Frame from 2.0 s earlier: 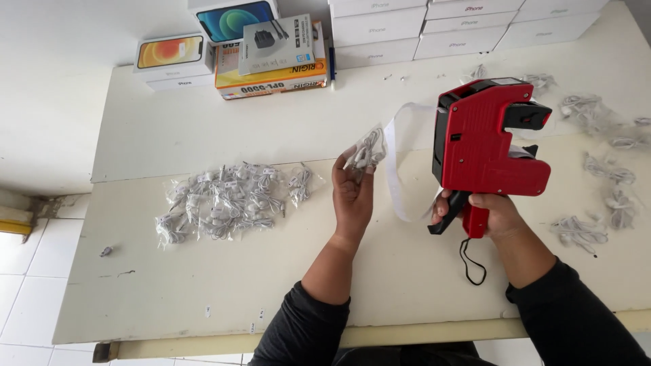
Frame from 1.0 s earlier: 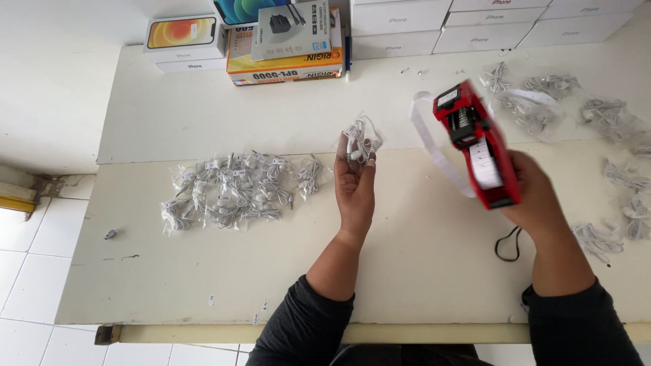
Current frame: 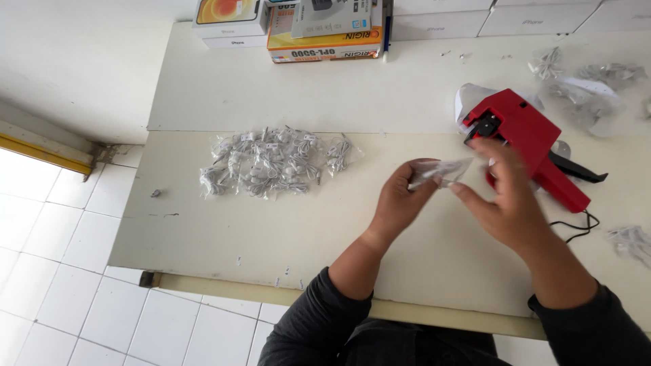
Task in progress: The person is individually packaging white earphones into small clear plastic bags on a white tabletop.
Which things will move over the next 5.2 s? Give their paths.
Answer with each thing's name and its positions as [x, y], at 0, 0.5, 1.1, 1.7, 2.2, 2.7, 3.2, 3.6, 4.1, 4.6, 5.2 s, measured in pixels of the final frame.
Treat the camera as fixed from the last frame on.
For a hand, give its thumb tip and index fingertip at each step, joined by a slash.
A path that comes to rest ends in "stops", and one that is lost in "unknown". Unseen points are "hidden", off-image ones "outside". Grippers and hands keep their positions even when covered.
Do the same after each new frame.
bagged white earphones: [439, 172] [323, 155] hidden hidden hidden hidden hidden hidden hidden hidden hidden
coiled white earphones: outside outside outside outside outside outside outside [556, 181] [437, 140] [454, 142] [449, 138]
small clear plastic bag: outside outside outside outside outside outside outside [569, 179] [443, 132] [460, 137] [452, 132]
left hand: [437, 179]/[434, 165] [324, 183]/[283, 155] [270, 172]/[230, 146] [445, 196]/[440, 151] [465, 190]/[470, 171] outside outside [551, 192]/[548, 177] [435, 150]/[434, 129] [438, 149]/[440, 140] [441, 145]/[435, 135]
right hand: [456, 187]/[474, 145] [328, 164]/[325, 136] [290, 200]/[291, 150] [469, 198]/[467, 188] [529, 228]/[526, 221] outside outside [601, 202]/[620, 191] [446, 160]/[460, 131] [452, 162]/[484, 117] [459, 158]/[467, 146]

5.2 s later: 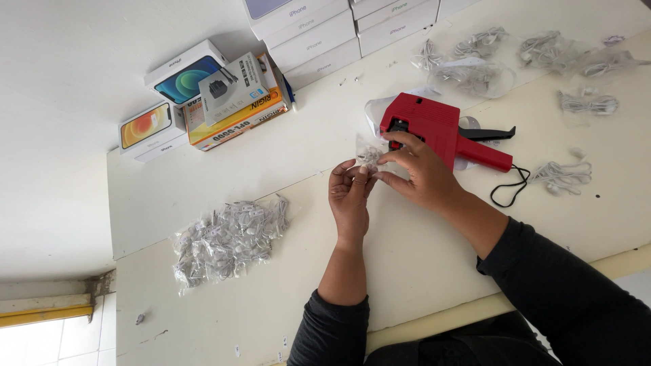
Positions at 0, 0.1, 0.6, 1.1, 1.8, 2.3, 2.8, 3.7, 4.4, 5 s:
coiled white earphones: [368, 159] [366, 162] [383, 165] [365, 158] [366, 168] [365, 167] [362, 167] [361, 166] [373, 171] [425, 133]
small clear plastic bag: [368, 153] [367, 161] [382, 165] [366, 155] [375, 163] [374, 163] [375, 160] [377, 158] [383, 171] [396, 192]
left hand: [362, 169]/[354, 162] [362, 169]/[352, 161] [358, 174]/[344, 159] [379, 172]/[362, 154] [364, 169]/[361, 158] [362, 168]/[355, 158] [359, 168]/[353, 159] [355, 169]/[349, 160] [367, 170]/[359, 161] [380, 183]/[369, 162]
right hand: [381, 174]/[381, 163] [381, 168]/[379, 161] [400, 154]/[397, 152] [388, 160]/[390, 153] [404, 141]/[403, 142] [391, 168]/[389, 160] [389, 164]/[388, 150] [390, 167]/[396, 156] [389, 179]/[397, 171] [440, 131]/[431, 137]

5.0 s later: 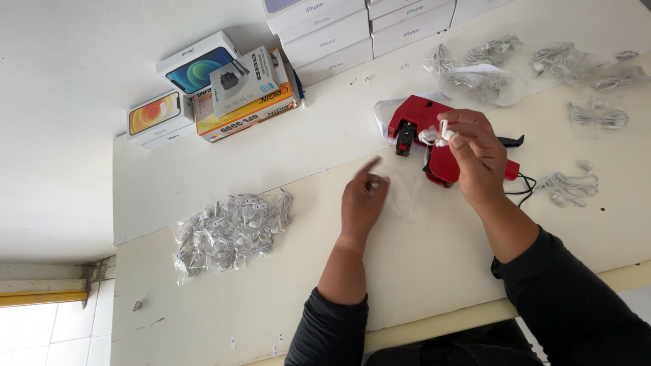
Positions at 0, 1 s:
coiled white earphones: [437, 135] [368, 169]
small clear plastic bag: [403, 193] [397, 210]
left hand: [387, 184]/[378, 162] [376, 171]/[364, 164]
right hand: [453, 135]/[443, 140] [394, 183]/[394, 174]

